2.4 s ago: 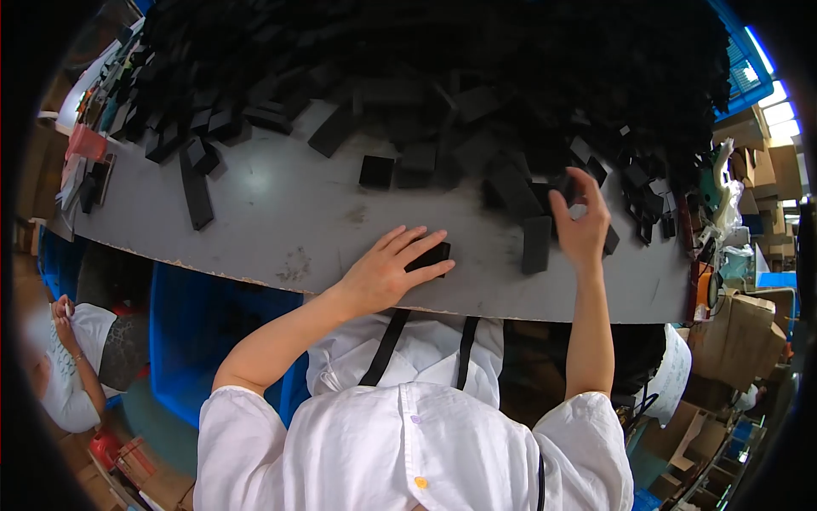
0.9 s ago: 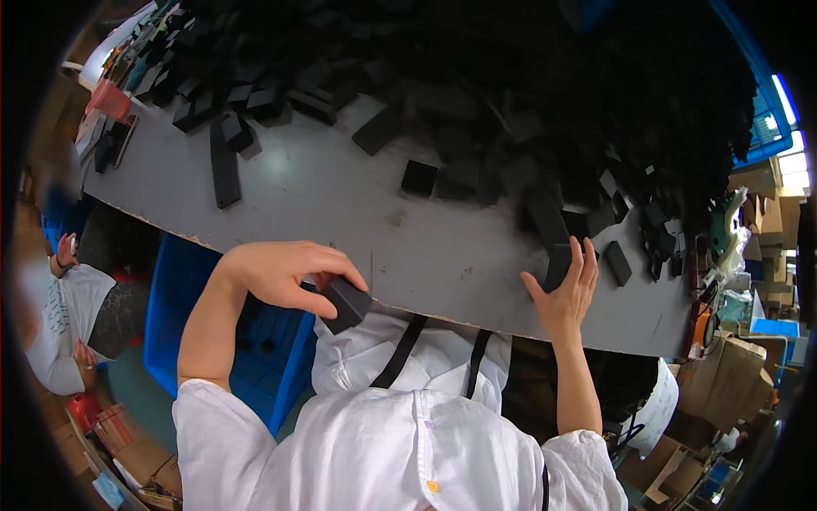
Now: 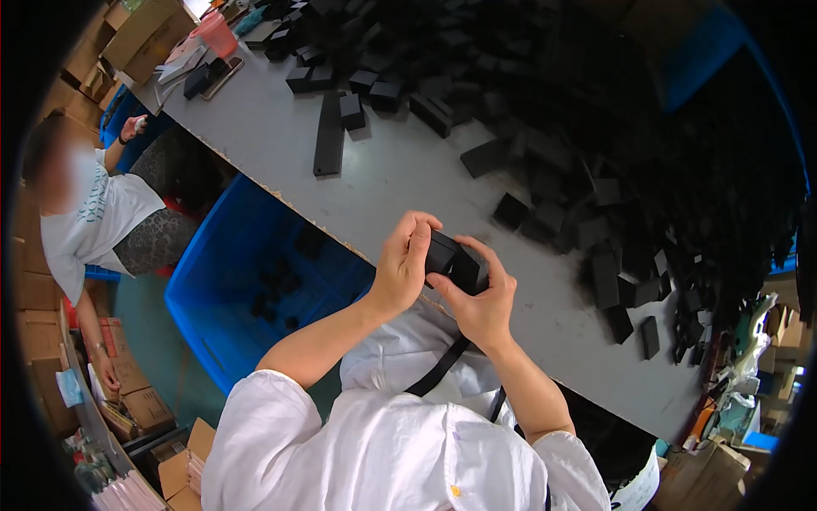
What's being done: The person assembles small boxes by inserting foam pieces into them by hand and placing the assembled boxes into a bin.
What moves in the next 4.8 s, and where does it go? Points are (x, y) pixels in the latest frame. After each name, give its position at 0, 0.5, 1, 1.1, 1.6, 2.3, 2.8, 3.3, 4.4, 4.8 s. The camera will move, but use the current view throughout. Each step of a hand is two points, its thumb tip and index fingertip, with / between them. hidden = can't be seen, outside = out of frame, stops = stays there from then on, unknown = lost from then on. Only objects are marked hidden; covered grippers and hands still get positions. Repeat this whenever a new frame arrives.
small black box base: (439, 253) (396, 250) hidden hidden hidden hidden hidden hidden hidden hidden
small black box lid: (443, 249) (400, 247) hidden hidden hidden hidden hidden hidden hidden hidden
short black foam strip: (470, 271) (443, 280) (513, 266) (518, 266) (524, 232) (596, 195) hidden hidden hidden hidden
long black foam strip: (329, 134) (329, 134) (331, 126) (312, 123) (504, 213) (589, 170) hidden hidden hidden hidden
small black box base: hidden hidden hidden hidden hidden hidden hidden hidden (501, 251) (525, 284)
black foam insert: hidden hidden hidden hidden hidden hidden hidden hidden (537, 265) (533, 282)
left hand: (422, 219)/(437, 231) (391, 222)/(386, 218) (342, 135)/(319, 110) (322, 133)/(312, 115) (502, 214)/(511, 200) (606, 175)/(602, 165) (623, 175)/(602, 134) (511, 116)/(521, 75) (495, 275)/(505, 261) (522, 303)/(559, 258)
right hand: (430, 276)/(460, 240) (435, 264)/(453, 232) (522, 237)/(525, 225) (529, 238)/(531, 225) (547, 194)/(547, 188) (590, 189)/(597, 178) (630, 154)/(623, 155) (652, 180)/(651, 186) (551, 270)/(559, 262) (543, 284)/(549, 279)

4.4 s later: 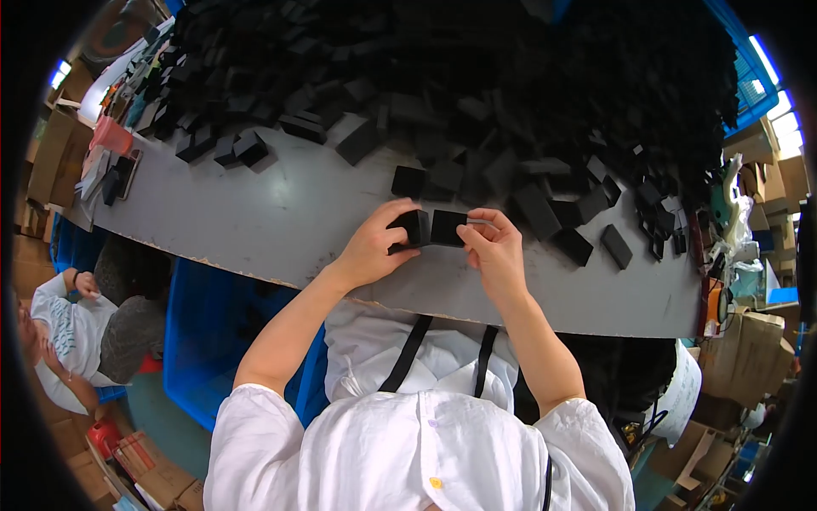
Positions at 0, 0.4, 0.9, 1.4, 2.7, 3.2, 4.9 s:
small black box base: (410, 229) (445, 250) (449, 246) (446, 240) (341, 310) hidden hidden
black foam insert: (448, 227) (452, 245) (449, 244) (446, 238) hidden hidden hidden
small black box lid: hidden hidden (610, 189) (493, 246) (340, 303) hidden hidden
small black box base: hidden hidden hidden hidden hidden (349, 223) (421, 246)
left hand: (414, 253)/(416, 237) (453, 269)/(468, 211) (444, 269)/(463, 229) (437, 265)/(465, 247) (349, 262)/(370, 195) (343, 216)/(353, 199) (430, 274)/(450, 261)
right hand: (463, 226)/(471, 215) (464, 243)/(469, 235) (611, 197)/(615, 184) (505, 244)/(510, 220) (519, 243)/(522, 206) (520, 208)/(517, 191) (618, 137)/(631, 135)

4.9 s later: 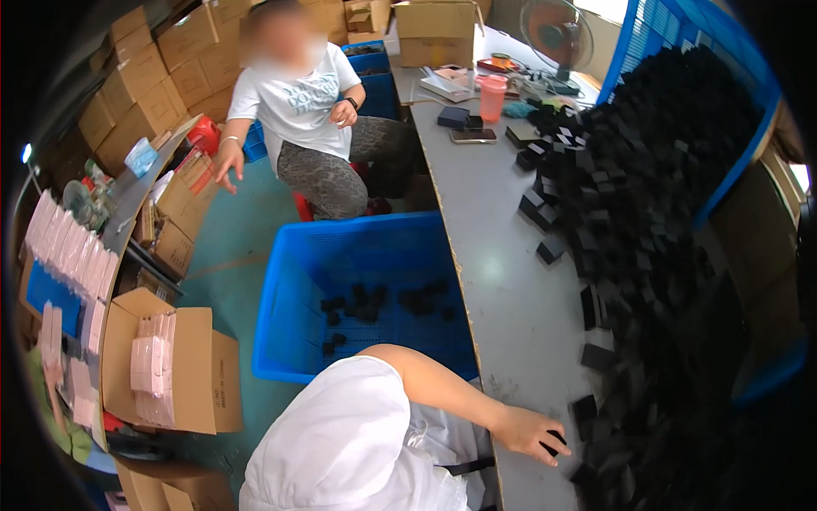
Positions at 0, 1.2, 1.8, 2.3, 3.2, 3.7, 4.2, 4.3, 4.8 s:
small black box base: (553, 442) (538, 433) (542, 434) hidden hidden hidden hidden hidden hidden
black foam insert: hidden hidden hidden hidden (573, 469) (574, 497) outside outside (542, 449)
small black box base: hidden hidden hidden hidden hidden (593, 241) (581, 381) (552, 421) (538, 448)
left hand: (535, 458)/(550, 466) (527, 446)/(572, 423) (525, 443)/(562, 422) (594, 322)/(619, 312) (643, 363)/(664, 347) (594, 252)/(603, 232) (569, 402)/(586, 388) (536, 433)/(547, 422) (531, 462)/(570, 446)
right hand: (674, 505)/(680, 510) (533, 456)/(550, 434) (531, 458)/(552, 442) (575, 460)/(597, 460) (555, 468)/(575, 468) (557, 494)/(576, 495) outside outside (530, 462)/(547, 445)

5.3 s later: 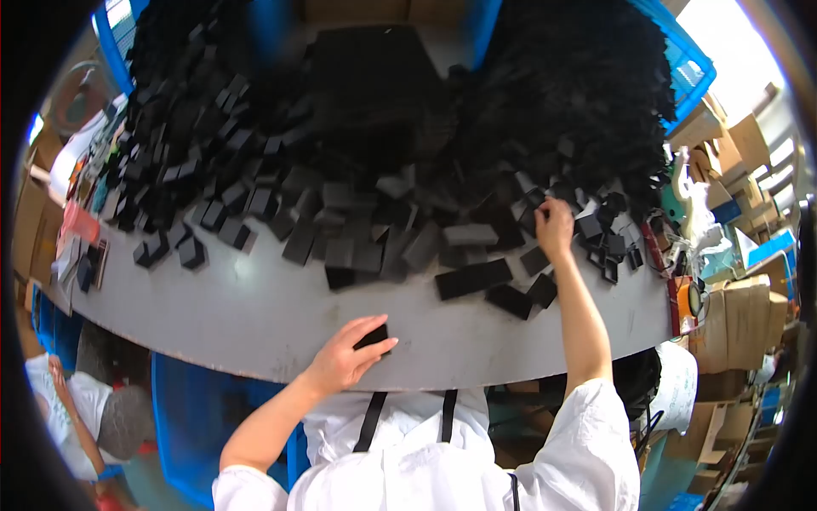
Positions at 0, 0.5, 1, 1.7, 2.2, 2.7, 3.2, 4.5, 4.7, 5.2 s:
small black box lid: (544, 210) (423, 324) (383, 337) hidden hidden hidden hidden hidden hidden hidden
small black box base: (192, 253) (192, 253) (192, 253) (194, 250) (311, 317) (407, 344) (407, 340) (378, 345) (379, 346) (218, 399)
black foam insert: hidden hidden hidden (444, 282) (421, 299) (401, 349) (407, 338) hidden hidden hidden
small black box lid: hidden hidden hidden hidden hidden (534, 297) (456, 320) (395, 339) (393, 340) (217, 394)
left hand: (384, 357)/(397, 327) (383, 369)/(396, 335) (385, 356)/(367, 303) (201, 263)/(187, 237) (314, 341)/(307, 321) (403, 364)/(410, 321) (402, 360)/(420, 323) (396, 357)/(386, 306) (395, 356)/(390, 308) (368, 370)/(373, 322)
right hand: (540, 211)/(546, 206) (438, 317)/(443, 298) (391, 357)/(373, 338) (455, 287)/(451, 271) (421, 318)/(424, 295) (539, 309)/(534, 287) (463, 313)/(466, 305) (403, 358)/(387, 338) (401, 361)/(384, 343) (462, 311)/(465, 287)

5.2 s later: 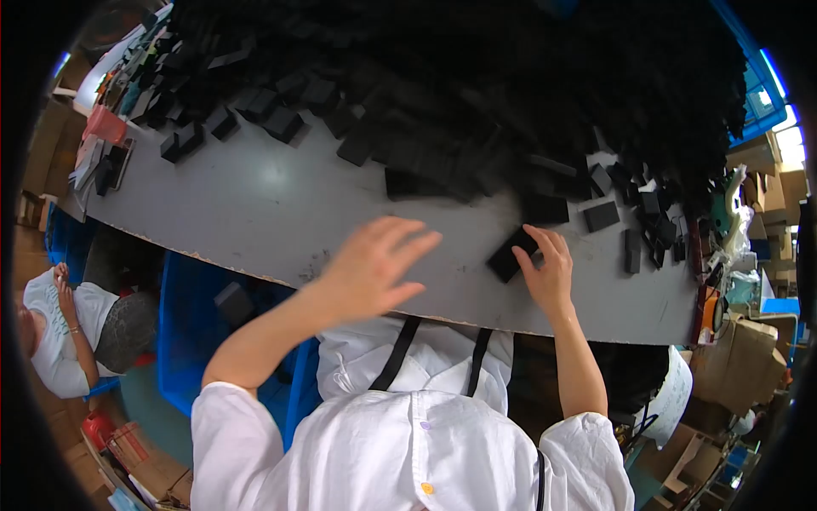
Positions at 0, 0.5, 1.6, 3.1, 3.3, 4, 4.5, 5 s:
black foam piece: (513, 253) (478, 270) hidden hidden hidden hidden hidden hidden
small black box base: hidden (313, 127) (452, 269) (435, 250) (439, 253) hidden hidden hidden
small black box lid: hidden hidden (599, 176) (461, 245) (463, 250) hidden hidden hidden
small black box base: hidden hidden hidden hidden hidden (265, 118) (420, 243) (450, 263)
black foam insert: hidden hidden (483, 204) (483, 204) (483, 204) (478, 206) (448, 240) (450, 261)
left hand: (418, 291)/(438, 236) (326, 136)/(318, 110) (443, 288)/(469, 257) (447, 268)/(458, 208) (448, 270)/(462, 214) (273, 132)/(264, 102) (415, 264)/(416, 236) (442, 279)/(477, 240)
right hand: (524, 247)/(533, 222) (482, 282)/(488, 264) (601, 183)/(609, 161) (473, 273)/(457, 248) (469, 277)/(455, 257) (481, 225)/(490, 208) (459, 263)/(460, 236) (625, 181)/(640, 167)

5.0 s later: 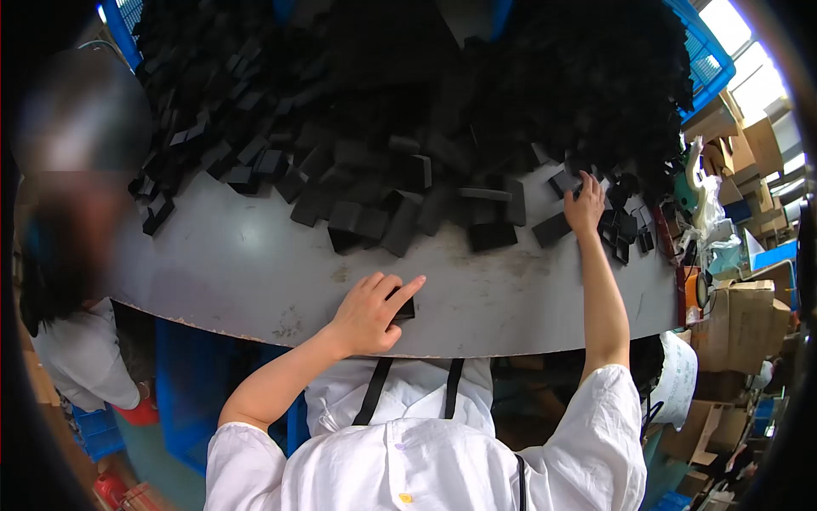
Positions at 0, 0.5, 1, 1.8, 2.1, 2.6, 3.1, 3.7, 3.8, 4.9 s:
small black box base: (401, 304) (393, 306) (391, 314) (390, 315) (392, 309) (383, 313) (389, 314) hidden hidden hidden
small black box lid: hidden (548, 178) (433, 277) (433, 277) (434, 277) (401, 308) (402, 307) hidden hidden hidden
left hand: (397, 320)/(421, 280) (402, 336)/(410, 292) (397, 333)/(389, 304) (392, 320)/(389, 283) (400, 327)/(379, 275) (403, 325)/(392, 271) (402, 323)/(403, 277) (415, 299)/(430, 254) (406, 284)/(422, 253) (297, 307)/(277, 265)
right hand: (573, 189)/(586, 171) (539, 174)/(551, 159) (435, 294)/(437, 272) (390, 322)/(388, 315) (450, 293)/(440, 268) (423, 327)/(398, 312) (416, 331)/(398, 316) (439, 289)/(429, 266) (432, 294)/(416, 271) (359, 273)/(363, 239)

